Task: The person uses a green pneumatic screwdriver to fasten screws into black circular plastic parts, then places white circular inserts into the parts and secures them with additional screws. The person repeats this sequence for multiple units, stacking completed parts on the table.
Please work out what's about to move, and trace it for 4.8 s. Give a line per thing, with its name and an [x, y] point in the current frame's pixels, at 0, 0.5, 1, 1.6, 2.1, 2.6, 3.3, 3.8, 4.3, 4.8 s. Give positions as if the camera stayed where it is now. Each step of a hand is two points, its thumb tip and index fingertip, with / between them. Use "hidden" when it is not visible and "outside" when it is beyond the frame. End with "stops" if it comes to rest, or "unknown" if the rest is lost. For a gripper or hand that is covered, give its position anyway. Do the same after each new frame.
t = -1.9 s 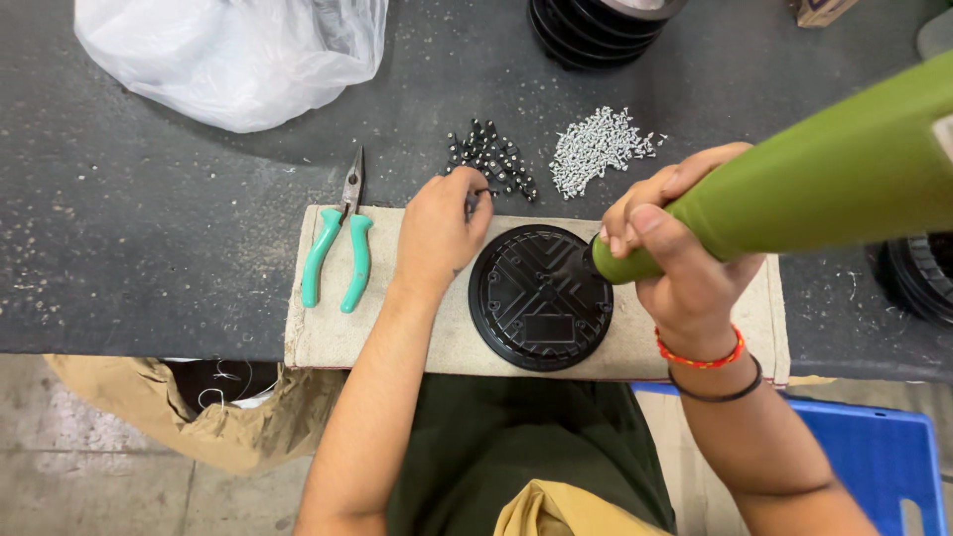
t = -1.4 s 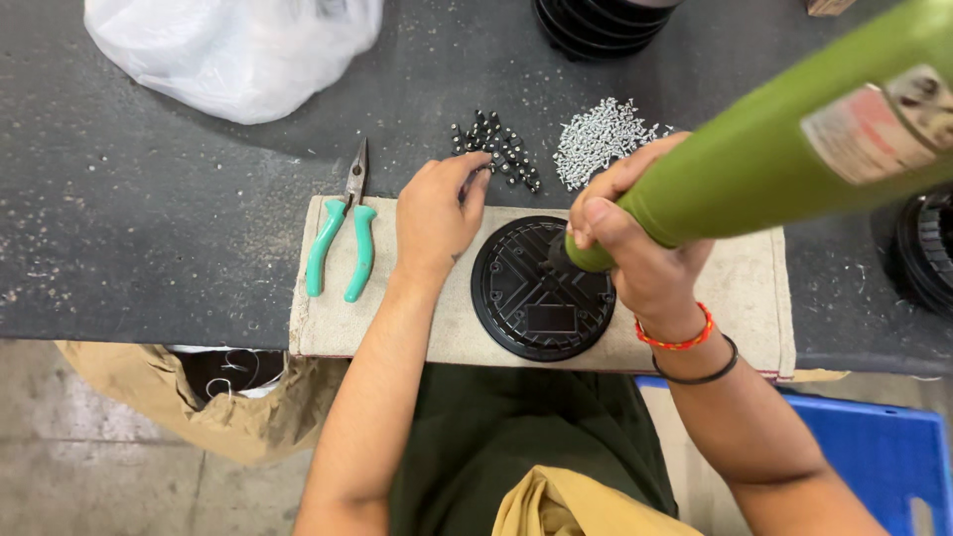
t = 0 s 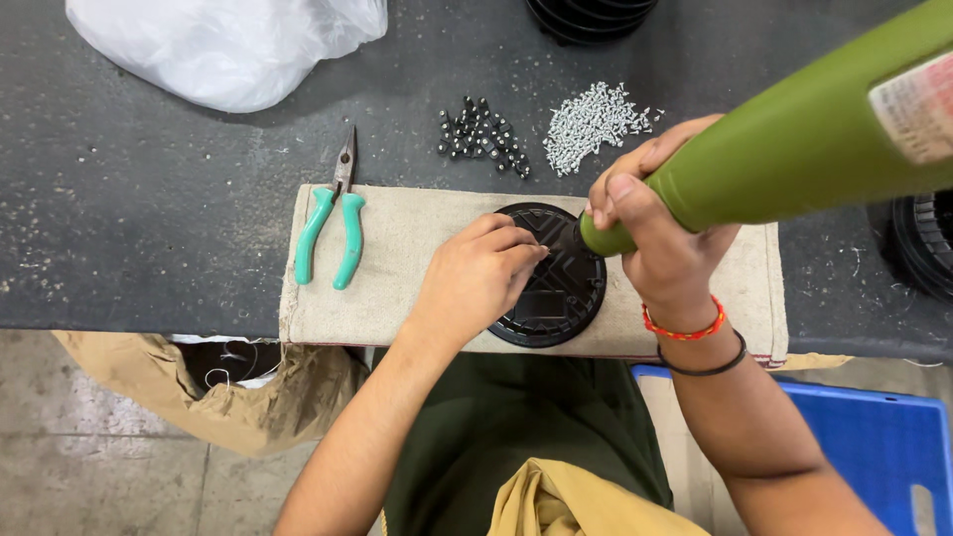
green pneumatic screwdriver: [782, 149] [781, 133] [767, 137] [752, 160] [802, 103] outside stops
black circular plastic housing: [538, 275] [538, 275] [538, 275] [538, 275] [532, 287] [540, 275] [505, 224] stops
white circular insert: hidden hidden hidden hidden hidden hidden hidden hidden [149, 12] [177, 7]
translucent white plastic bag: [223, 45] [223, 45] [223, 45] [223, 45] [223, 45] [223, 45] outside outside outside outside
small black screw: [545, 250] [533, 251] [533, 251] [533, 251] [528, 267] hidden hidden hidden hidden hidden
left hand: [533, 264]/[541, 251] [502, 244]/[504, 219] [500, 243]/[504, 218] [503, 252]/[509, 222] [524, 339]/[509, 280] [495, 234]/[488, 213] outside [268, 25]/[238, 21] outside/[101, 21] outside
right hand: [622, 177]/[655, 165] [638, 163]/[672, 149] [637, 160]/[668, 150] [629, 172]/[661, 157] [717, 129]/[736, 97] [697, 209]/[684, 185] [651, 247]/[647, 243] [648, 251]/[644, 246] [651, 254]/[647, 248] [654, 260]/[651, 255]

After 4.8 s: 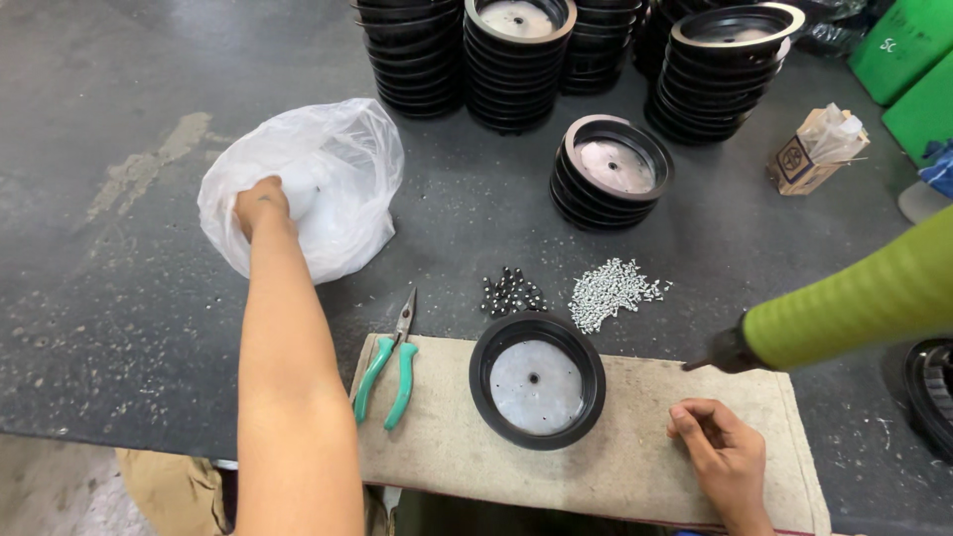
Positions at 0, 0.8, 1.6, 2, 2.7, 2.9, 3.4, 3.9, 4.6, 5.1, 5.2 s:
black circular plastic housing: [536, 380] [536, 380] [546, 372] [605, 447] [603, 479] [602, 503] [606, 497] [604, 496] [584, 485] [605, 472] [604, 471]
white circular insert: [295, 197] [548, 462] [593, 434] [631, 477] hidden hidden hidden hidden hidden hidden hidden
left hand: [279, 162]/[262, 176] [533, 490]/[535, 469] [499, 362]/[497, 335] [611, 504]/[593, 437] [603, 529]/[601, 469] outside/[600, 491] [604, 531]/[580, 479] [602, 535]/[578, 484] [597, 509]/[577, 457] [589, 498]/[578, 447] [592, 498]/[576, 446]
right hand: [680, 415]/[677, 410] [600, 468]/[597, 435] [652, 445]/[649, 430] [646, 458]/[662, 425] [611, 480]/[674, 446] [608, 493]/[621, 449] [661, 334]/[654, 329] [653, 340]/[657, 335] [639, 506]/[618, 496] [686, 416]/[697, 410] [737, 312]/[774, 304]

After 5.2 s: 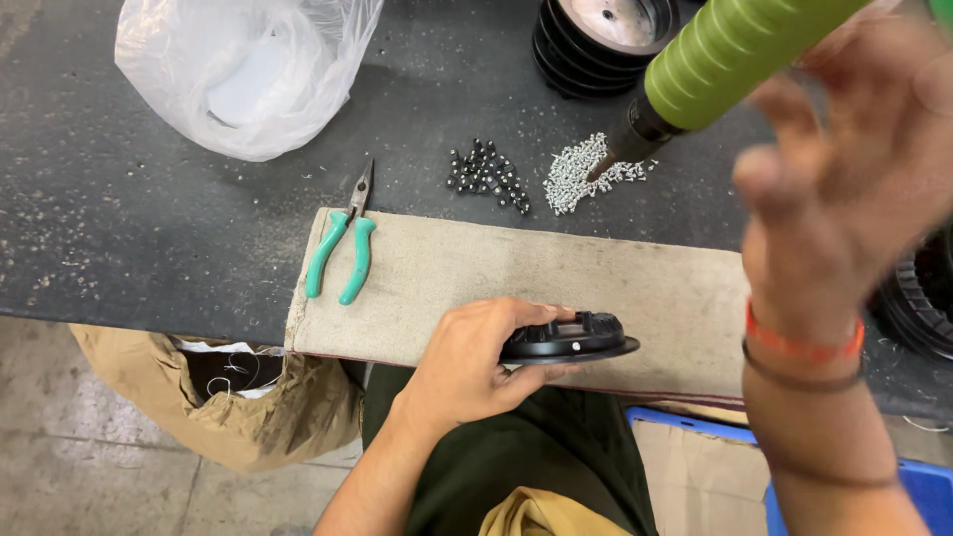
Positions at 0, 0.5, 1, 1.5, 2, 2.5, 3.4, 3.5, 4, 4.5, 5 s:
green pneumatic screwdriver: [722, 52] [855, 264] [853, 271] [844, 266] [836, 178] [752, 45] stops
black circular plastic housing: [567, 339] [568, 331] [568, 328] [571, 325] [563, 313] [517, 318] [548, 359] [552, 359] [551, 353] [548, 357] [541, 350]
small silver screw: [575, 347] [578, 336] [583, 331] [590, 330] hidden hidden hidden hidden hidden hidden hidden
left hand: [553, 365]/[541, 316] [567, 359]/[543, 308] [571, 355]/[547, 305] [571, 353]/[551, 302] [566, 331]/[546, 277] [450, 322]/[452, 284] [554, 392]/[541, 341] [558, 390]/[543, 340] [557, 384]/[543, 333] [553, 389]/[539, 335] [557, 380]/[527, 325]
right hand: [730, 159]/[775, 145] [810, 256]/[840, 207] [771, 277]/[809, 221] [742, 273]/[794, 217] [702, 234]/[733, 177] [535, 345]/[548, 302] [617, 330]/[601, 294] [634, 242]/[623, 232] [606, 189]/[608, 183] [610, 190]/[611, 186] [575, 372]/[565, 364]

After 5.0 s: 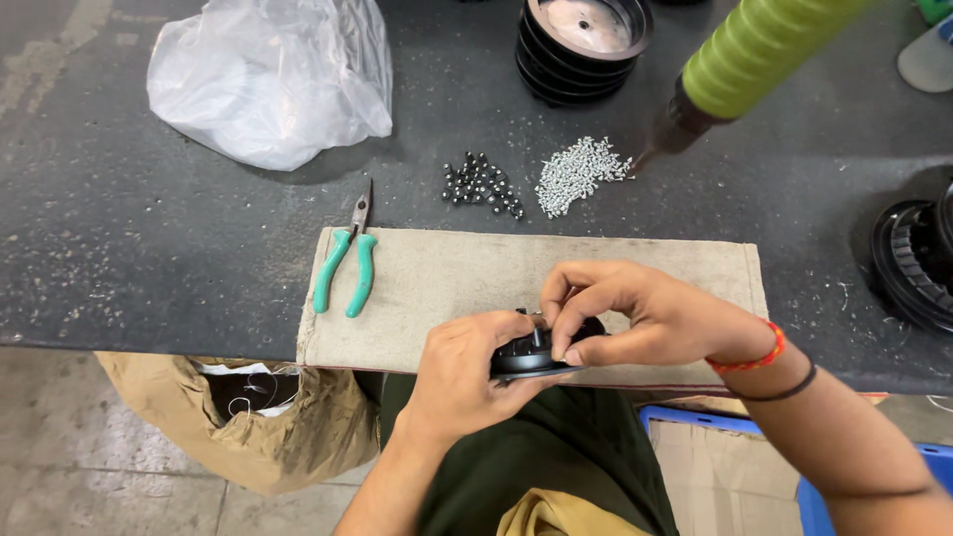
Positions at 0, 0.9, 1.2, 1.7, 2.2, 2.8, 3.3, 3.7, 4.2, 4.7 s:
green pneumatic screwdriver: [752, 52] [704, 58] [809, 221] [808, 255] [803, 258] [787, 211] outside stops
black circular plastic housing: [541, 348] [551, 339] [550, 335] [550, 332] [550, 332] [542, 315] [549, 346] [734, 252] [831, 166] [838, 158]
white circular insert: hidden hidden hidden hidden hidden hidden [553, 356] [732, 251] [833, 161] [841, 155]
small silver screw: [561, 357] [562, 341] [567, 335] [572, 335] [571, 335] hidden hidden hidden hidden hidden
left hand: [559, 377]/[525, 325] [561, 361]/[525, 313] [565, 354]/[527, 307] [565, 351]/[532, 307] [565, 351]/[531, 310] [566, 334]/[526, 294] [537, 328]/[505, 291] [624, 489]/[652, 434] outside [544, 262]/[585, 271]
right hand: [574, 366]/[563, 359] [697, 60]/[718, 32] [734, 219]/[762, 186] [752, 262]/[782, 212] [750, 264]/[782, 214] [696, 233]/[732, 173] [591, 343]/[597, 291] [784, 263]/[776, 250] [840, 184]/[844, 182] [862, 182]/[867, 183]

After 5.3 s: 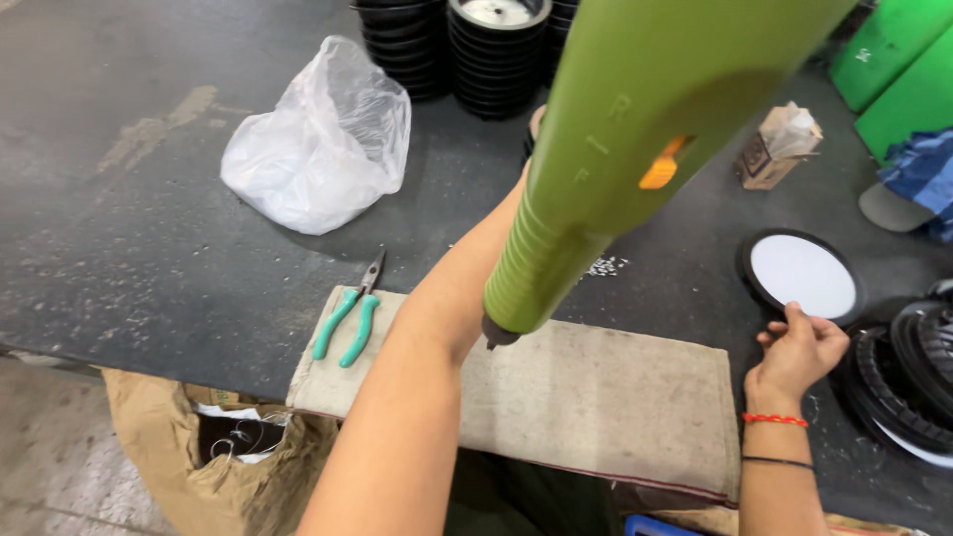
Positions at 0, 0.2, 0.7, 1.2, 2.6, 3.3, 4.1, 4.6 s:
green pneumatic screwdriver: [640, 127] [640, 127] [640, 127] [611, 166] [664, 265] [624, 273] [658, 285] [649, 279]
black circular plastic housing: [801, 278] [801, 278] [638, 245] stops
black circular plastic housing: [538, 127] [554, 112] [502, 354] [497, 375] [497, 383] stops
white circular insert: [801, 275] [802, 277] [638, 245] stops
small black screw: hidden hidden hidden hidden hidden [448, 258] [506, 360] [506, 363]
left hand: [618, 160]/[622, 140] [588, 147]/[591, 128] [474, 374]/[478, 361] [472, 357]/[458, 325] [458, 273]/[453, 265] [448, 268]/[449, 259] [509, 371]/[510, 361] [500, 377]/[509, 367]
right hand: [795, 293]/[817, 307] [797, 289]/[819, 304] [751, 217]/[747, 227] [610, 164]/[633, 137] [552, 304]/[578, 291] [534, 307]/[561, 295] [587, 294]/[616, 280] [562, 300]/[589, 293]

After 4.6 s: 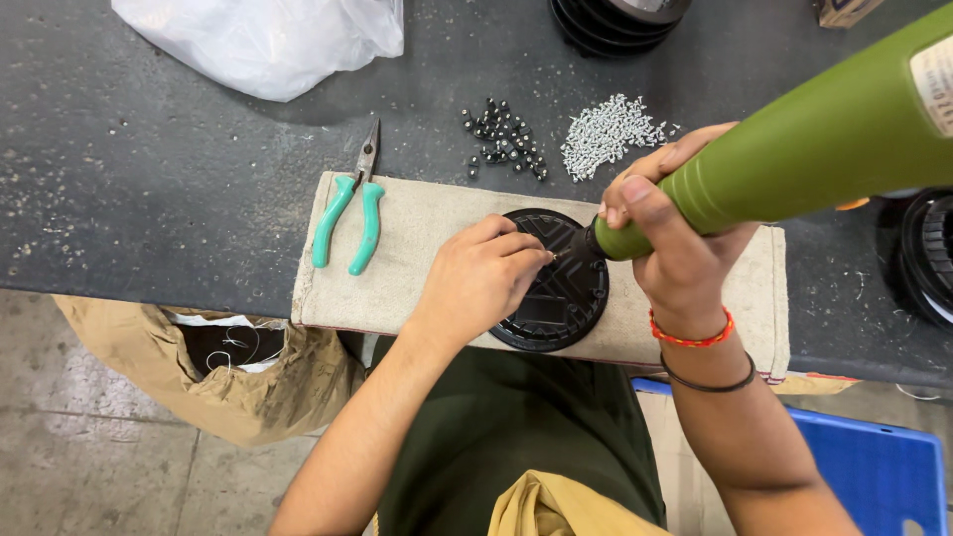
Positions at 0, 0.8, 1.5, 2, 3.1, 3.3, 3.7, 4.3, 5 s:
green pneumatic screwdriver: [789, 149] [759, 182] [757, 177] [742, 184] [754, 215] [746, 221] [738, 223] [727, 199] [938, 81]
black circular plastic housing: [542, 280] [542, 280] [542, 280] [542, 280] [542, 280] [542, 280] [542, 280] [542, 280] [555, 307]
small black screw: [552, 256] [550, 256] [540, 256] [540, 256] [540, 256] [540, 256] [540, 256] [540, 256] [536, 269]
left hand: [534, 270]/[544, 258] [536, 277]/[547, 265] [510, 259]/[513, 234] [510, 259]/[512, 234] [512, 264]/[507, 232] [513, 264]/[508, 232] [514, 261]/[508, 231] [518, 267]/[514, 233] [522, 355]/[516, 298]
right hand: [638, 180]/[675, 169] [634, 194]/[677, 176] [650, 185]/[686, 168] [651, 188]/[687, 167] [695, 216]/[734, 188] [693, 219]/[727, 193] [687, 214]/[723, 191] [655, 208]/[688, 175] [844, 217]/[794, 150]

